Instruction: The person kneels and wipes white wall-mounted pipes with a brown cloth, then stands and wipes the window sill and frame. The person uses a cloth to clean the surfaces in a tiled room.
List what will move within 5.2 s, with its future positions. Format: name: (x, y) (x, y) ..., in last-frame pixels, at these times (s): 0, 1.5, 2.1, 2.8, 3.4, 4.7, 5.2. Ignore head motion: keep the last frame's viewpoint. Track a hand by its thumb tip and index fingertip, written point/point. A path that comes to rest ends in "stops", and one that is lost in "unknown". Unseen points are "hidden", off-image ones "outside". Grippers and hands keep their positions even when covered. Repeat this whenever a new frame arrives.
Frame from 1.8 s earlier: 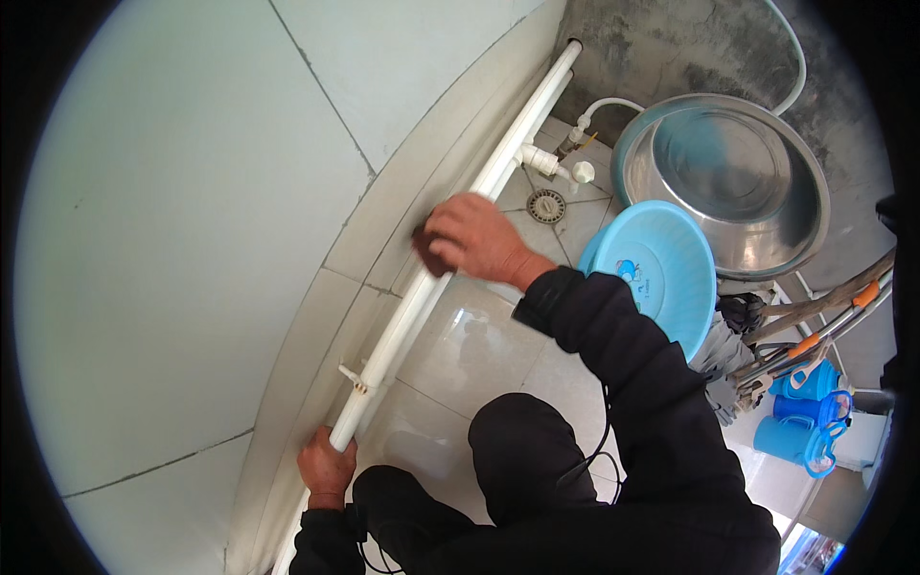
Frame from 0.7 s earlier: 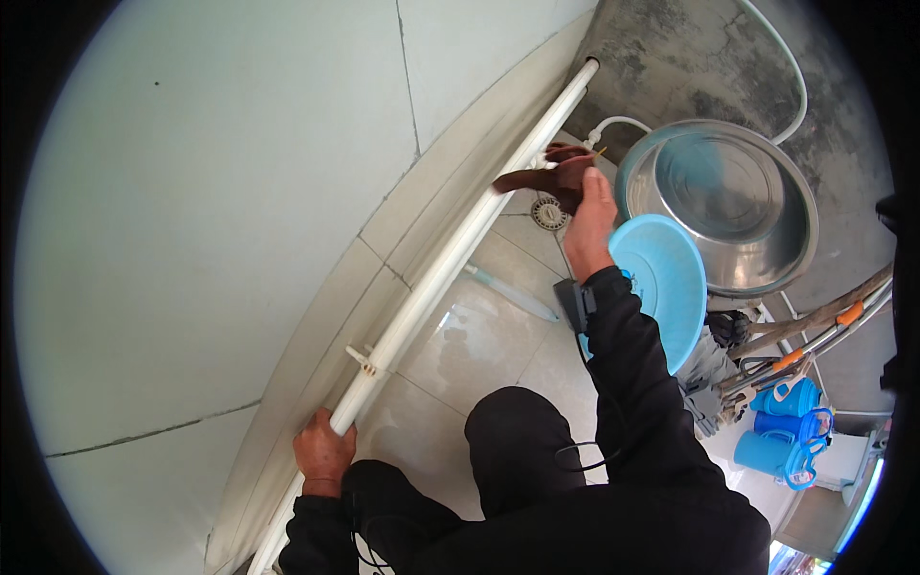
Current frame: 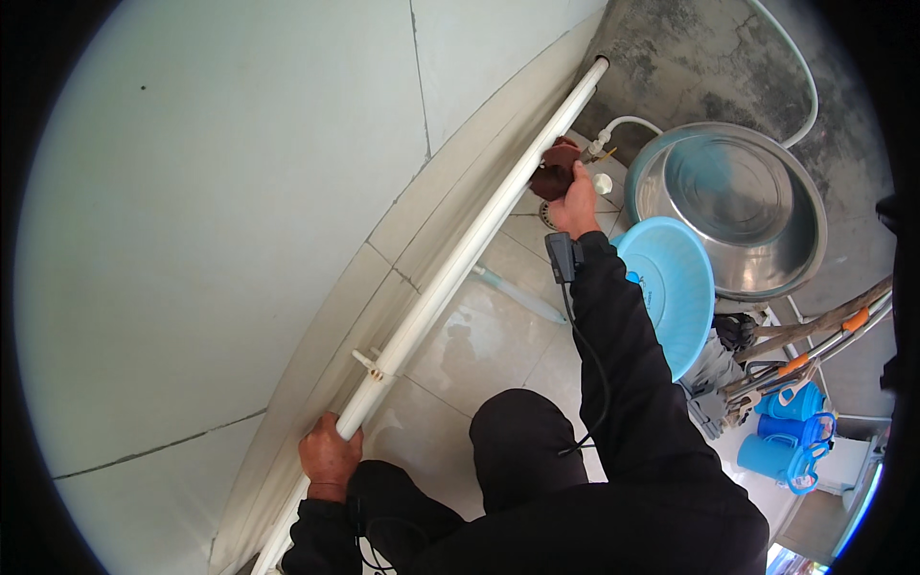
brown cloth: (555, 170) (441, 361) (409, 435) (355, 390) (363, 374) (321, 457) (279, 520)
left hand: (356, 429)/(337, 424) (370, 405)/(348, 397) (407, 456)/(398, 419) (353, 401)/(339, 393) (369, 388)/(350, 373) (331, 469)/(309, 454) (290, 529)/(273, 514)
right hand: (579, 161)/(566, 152) (455, 340)/(444, 338) (417, 437)/(399, 414) (508, 564)/(491, 535) (532, 562)/(529, 543) (498, 535)/(490, 532) (496, 528)/(491, 523)

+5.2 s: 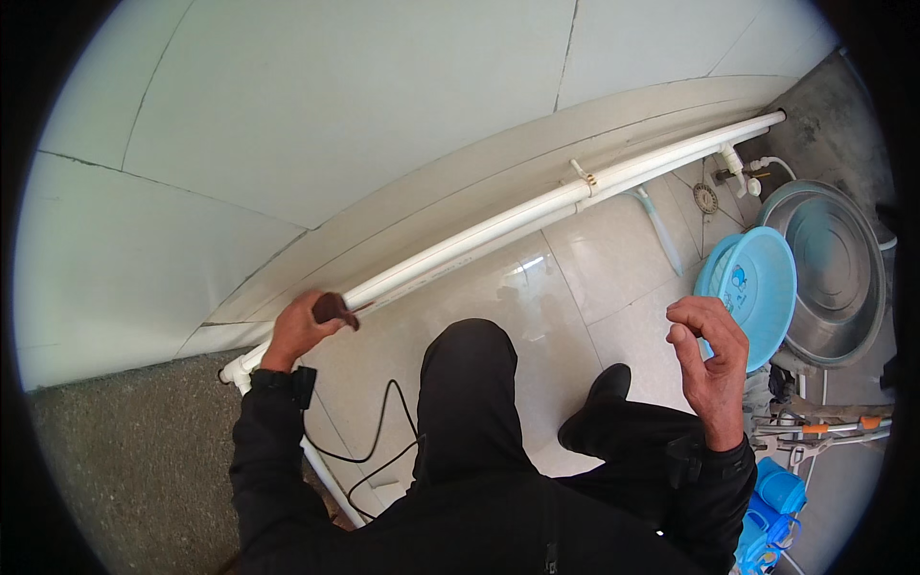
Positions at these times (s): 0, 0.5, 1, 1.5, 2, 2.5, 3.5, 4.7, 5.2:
brown cloth: (332, 308) (303, 318) (542, 221) (679, 203) (706, 195) (684, 156) (645, 183) (728, 142) (638, 171)
left hand: (338, 322)/(329, 299) (302, 327)/(295, 310) (540, 227)/(539, 204) (603, 180)/(590, 155) (517, 231)/(500, 213) (515, 239)/(502, 217) (513, 234)/(498, 214) (503, 239)/(491, 218) (520, 229)/(503, 214)
right hand: (673, 327)/(675, 317) (666, 316)/(669, 306) (628, 298)/(644, 240) (690, 208)/(681, 189) (716, 189)/(710, 192) (692, 156)/(691, 159) (645, 180)/(653, 190) (726, 144)/(723, 146) (638, 185)/(639, 183)

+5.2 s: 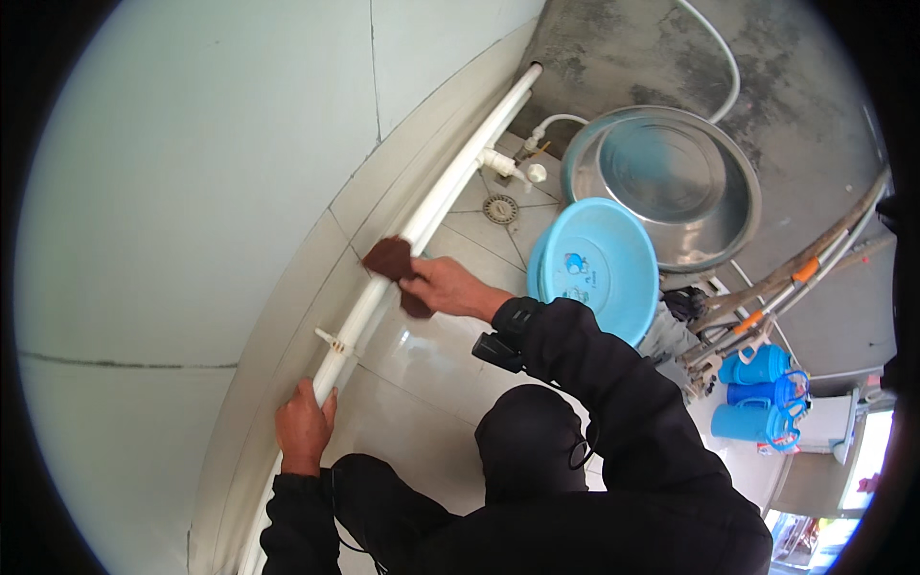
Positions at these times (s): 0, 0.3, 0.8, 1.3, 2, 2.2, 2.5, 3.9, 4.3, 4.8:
brown cloth: (395, 267) (417, 315) (521, 462) (596, 465) (624, 481) (618, 485) (608, 478) (562, 461) (387, 447) (312, 348)
left hand: (331, 393)/(309, 391) (331, 382)/(310, 381) (318, 365)/(300, 361) (305, 357)/(288, 352) (314, 361)/(299, 360) (320, 366)/(302, 363) (298, 372)/(303, 358) (530, 485)/(526, 470) (343, 458)/(340, 440) (311, 367)/(295, 346)
right hand: (402, 284)/(404, 277) (433, 339)/(441, 332) (541, 500)/(555, 491) (592, 491)/(603, 485) (620, 499)/(624, 484) (618, 496)/(621, 480) (612, 490)/(614, 470) (577, 486)/(565, 463) (581, 485)/(573, 455) (581, 489)/(580, 464)

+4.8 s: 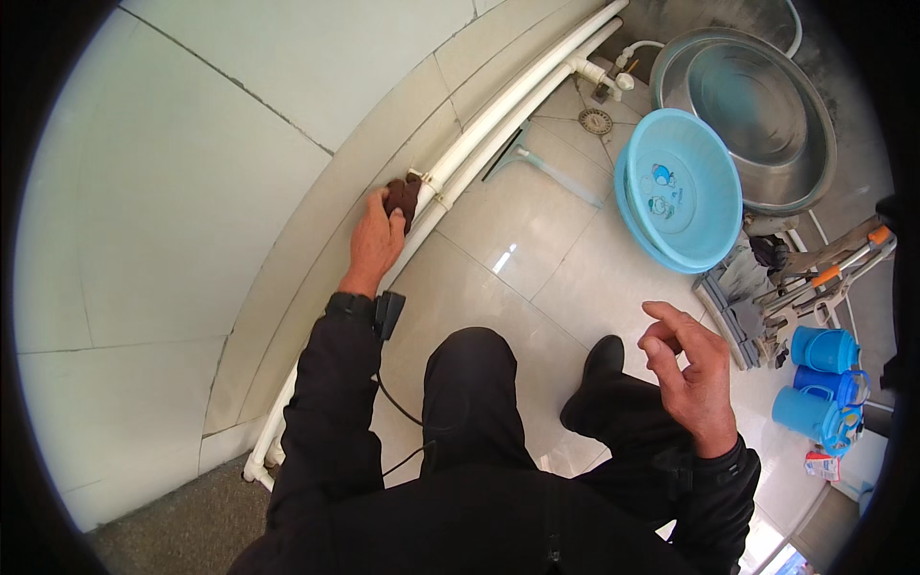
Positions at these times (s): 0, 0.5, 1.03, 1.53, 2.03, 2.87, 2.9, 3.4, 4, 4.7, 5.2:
brown cloth: (402, 197) (411, 207) (364, 268) (382, 249) (359, 278) (296, 380) (295, 378) (368, 264) (363, 262) (348, 275) (326, 293)
left hand: (398, 213)/(386, 195) (405, 194)/(408, 204) (356, 259)/(355, 268) (382, 244)/(380, 231) (366, 281)/(356, 270) (304, 387)/(293, 369) (304, 387)/(291, 369) (378, 278)/(358, 249) (372, 272)/(357, 248) (356, 284)/(340, 261) (333, 305)/(326, 281)
right hand: (647, 343)/(649, 310) (637, 353)/(636, 328) (633, 353)/(631, 329) (626, 355)/(624, 336) (592, 347)/(589, 330) (600, 330)/(595, 313) (603, 332)/(598, 316) (594, 330)/(592, 313) (586, 319)/(579, 302) (490, 284)/(489, 276) (464, 258)/(474, 254)

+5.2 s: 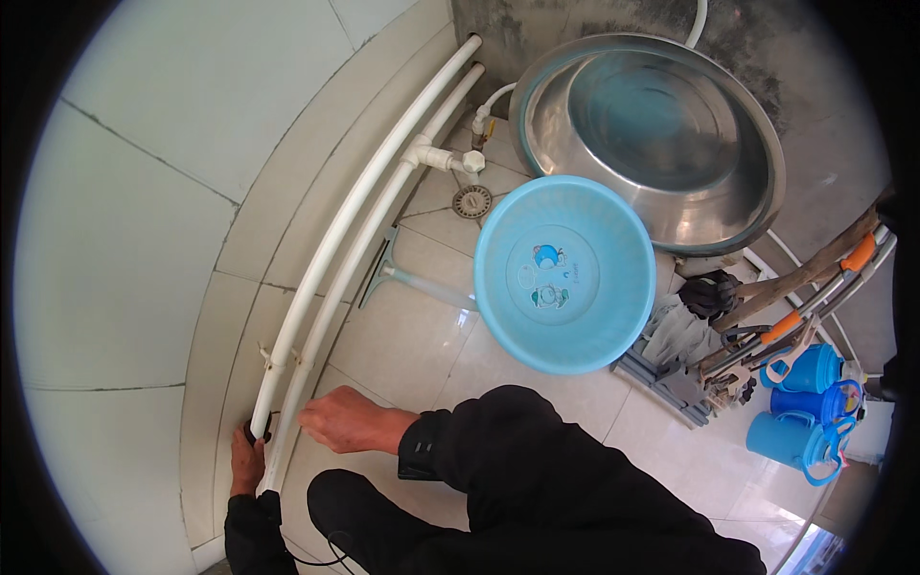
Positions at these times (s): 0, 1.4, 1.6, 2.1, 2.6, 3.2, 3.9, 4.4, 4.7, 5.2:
brown cloth: (252, 433) (296, 286) (302, 271) (323, 265) (319, 279) (320, 272) (316, 296) (384, 154) (405, 127) (406, 121)
left hand: (259, 442)/(249, 423) (287, 303)/(275, 282) (293, 284)/(277, 267) (324, 291)/(304, 273) (304, 305)/(298, 282) (303, 309)/(301, 283) (298, 311)/(298, 299) (310, 318)/(307, 313) (309, 318)/(306, 311) (320, 300)/(319, 302)
right hand: (313, 429)/(320, 424) (370, 326)/(369, 319) (364, 329)/(365, 322) (364, 329)/(362, 318) (335, 314)/(324, 277) (309, 311)/(298, 292) (319, 302)/(313, 290) (387, 161)/(384, 151) (405, 130)/(405, 118) (401, 135)/(408, 120)

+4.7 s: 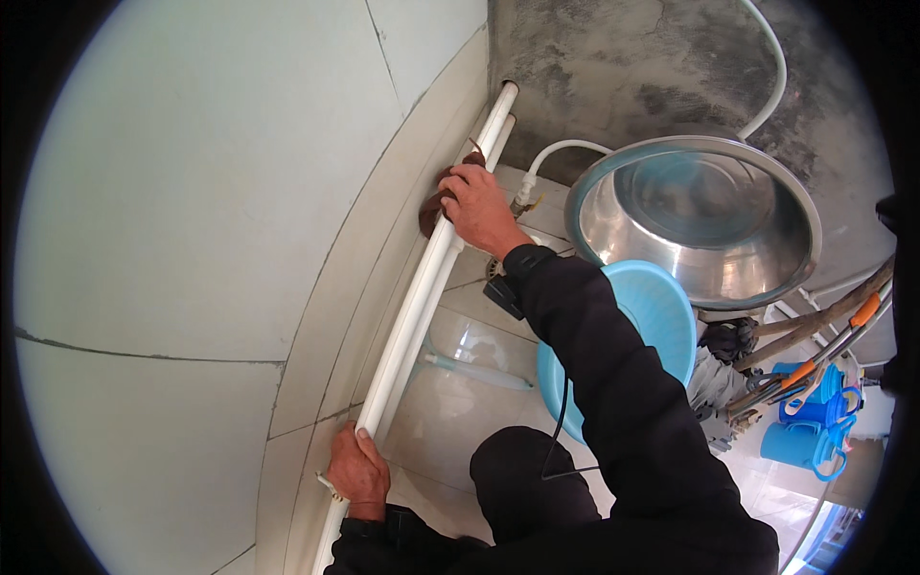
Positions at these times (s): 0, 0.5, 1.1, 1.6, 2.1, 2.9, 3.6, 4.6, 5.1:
brown cloth: (443, 200) (445, 193) (496, 112) (495, 129) (491, 137) (487, 155) (445, 238) (428, 271) (468, 249)
left hand: (362, 431)/(353, 421) (369, 409)/(363, 406) (379, 421)/(369, 414) (381, 419)/(370, 410) (380, 421)/(369, 412) (381, 420)/(368, 412) (375, 407)/(366, 405) stops
right hand: (443, 203)/(442, 189) (440, 210)/(448, 193) (484, 118)/(509, 108) (494, 131)/(495, 135) (486, 135)/(495, 134) (473, 175)/(489, 177) (460, 255)/(458, 232) (440, 288)/(433, 271) (482, 271)/(478, 252)

